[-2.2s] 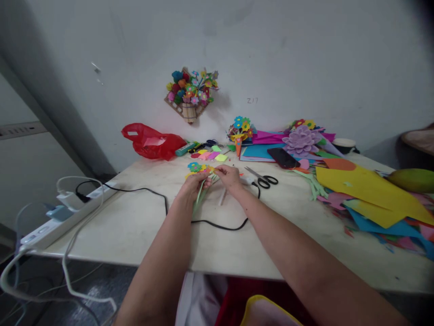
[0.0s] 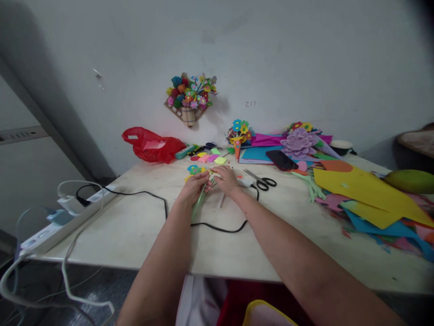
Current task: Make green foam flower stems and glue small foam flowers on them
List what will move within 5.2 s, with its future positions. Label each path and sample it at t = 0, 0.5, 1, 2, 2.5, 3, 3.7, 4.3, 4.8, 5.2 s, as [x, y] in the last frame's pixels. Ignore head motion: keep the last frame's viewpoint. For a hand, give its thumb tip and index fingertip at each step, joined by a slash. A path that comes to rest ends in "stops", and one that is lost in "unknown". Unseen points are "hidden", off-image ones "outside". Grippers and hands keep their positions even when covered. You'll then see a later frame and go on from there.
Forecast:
right hand: [216, 176]/[209, 170] [214, 177]/[209, 171] [215, 179]/[210, 173] [216, 177]/[213, 179] [215, 178]/[215, 180] [216, 177]/[211, 174] [218, 174]/[213, 169] [216, 176]/[213, 174] [218, 176]/[213, 170] [214, 172]/[212, 180]

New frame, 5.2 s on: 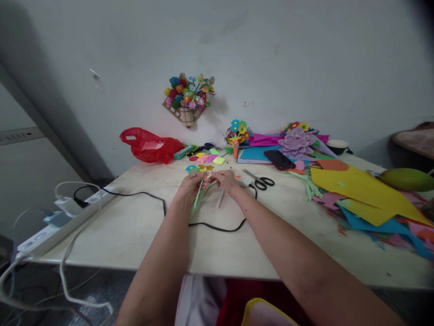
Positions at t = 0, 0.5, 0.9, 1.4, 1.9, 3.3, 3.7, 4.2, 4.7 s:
right hand: [213, 172]/[211, 180] [212, 174]/[209, 176] [214, 175]/[212, 177] [206, 179]/[205, 179] [209, 173]/[206, 176] [214, 177]/[208, 170] [214, 179]/[208, 171] stops

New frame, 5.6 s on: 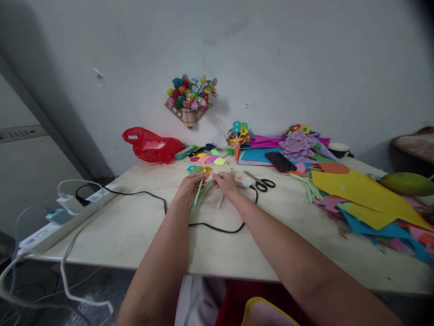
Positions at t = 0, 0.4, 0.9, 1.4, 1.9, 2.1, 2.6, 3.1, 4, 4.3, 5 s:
yellow foam flower: [207, 169] [206, 169] [209, 169] hidden hidden hidden [187, 153] [175, 164] stops
green foam stem: [199, 188] [199, 188] [201, 189] [208, 189] [209, 184] [208, 185] [184, 172] [174, 179] stops
left hand: [204, 175]/[203, 175] [204, 173]/[201, 175] [205, 174]/[203, 175] [213, 182]/[211, 185] [213, 179]/[209, 185] [214, 180]/[211, 186] [185, 175]/[184, 178] [172, 184]/[170, 185] [194, 182]/[193, 180] [197, 184]/[197, 180] [194, 185]/[192, 176]
right hand: [213, 175]/[213, 183] [198, 188]/[201, 194] [200, 184]/[204, 190] [219, 170]/[220, 177] [213, 173]/[217, 180] [216, 171]/[218, 179] [217, 173]/[215, 179] [216, 176]/[214, 182] stops

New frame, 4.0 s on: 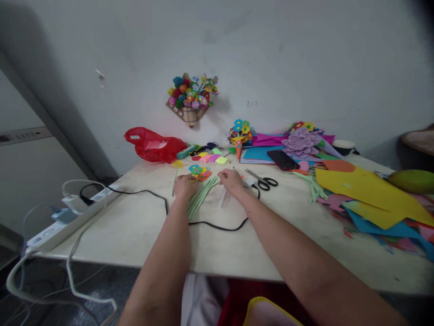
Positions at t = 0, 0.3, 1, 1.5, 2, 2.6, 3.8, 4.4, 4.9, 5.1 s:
yellow foam flower with green center: [193, 177] [193, 177] [193, 178] [192, 178] [192, 181] [201, 176] [207, 180] stops
left hand: [196, 181]/[195, 179] [199, 183]/[199, 179] [196, 184]/[194, 175] [194, 180]/[190, 174] [190, 183]/[186, 178] [200, 173]/[197, 176] [207, 173]/[203, 178] stops
right hand: [221, 175]/[218, 178] [221, 175]/[218, 178] [220, 175]/[218, 179] [220, 176]/[218, 179] [217, 178]/[215, 180] [211, 179]/[210, 182] [211, 175]/[211, 184] [207, 180]/[213, 184] stops

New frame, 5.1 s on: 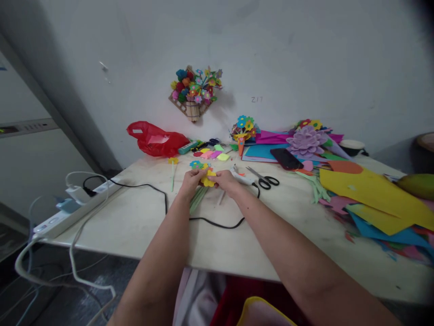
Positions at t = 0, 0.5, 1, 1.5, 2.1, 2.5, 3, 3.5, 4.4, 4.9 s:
yellow foam flower with green center: [209, 178] [214, 187] stops
green foam stem: hidden hidden [199, 188] [199, 185] [202, 174] [207, 176] [212, 178] [212, 177] [205, 174] [204, 174]
white hot glue gun: [241, 176] [241, 176] [234, 176] [233, 176] [234, 168] [239, 160] [238, 161] [236, 163] stops
left hand: [207, 170]/[205, 176] [203, 178]/[199, 182] [206, 182]/[201, 184] [206, 182]/[201, 183] [206, 176]/[200, 177] [212, 179]/[208, 178] [220, 180]/[215, 182] [221, 179]/[218, 181] [209, 172]/[207, 174] [208, 174]/[204, 176]
right hand: [206, 176]/[211, 182] [215, 183]/[217, 183] [236, 174]/[237, 170] [235, 180]/[239, 175] [239, 172]/[241, 170] [226, 169]/[228, 168] [221, 171]/[223, 167] [220, 172]/[223, 170] [223, 168]/[227, 172] [223, 172]/[227, 177]

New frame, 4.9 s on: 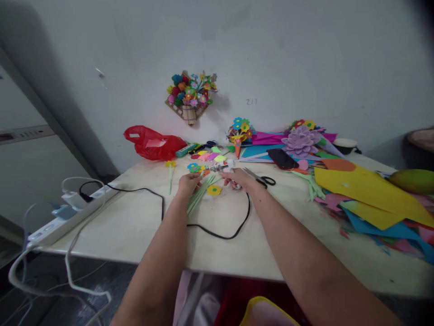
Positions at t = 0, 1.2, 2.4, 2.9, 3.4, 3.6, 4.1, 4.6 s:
right hand: [219, 173]/[223, 179] [219, 172]/[226, 182] [219, 174]/[228, 182] [219, 172]/[227, 181] [220, 172]/[227, 180] [219, 173]/[227, 181] [219, 173]/[228, 182] [226, 172]/[233, 173]

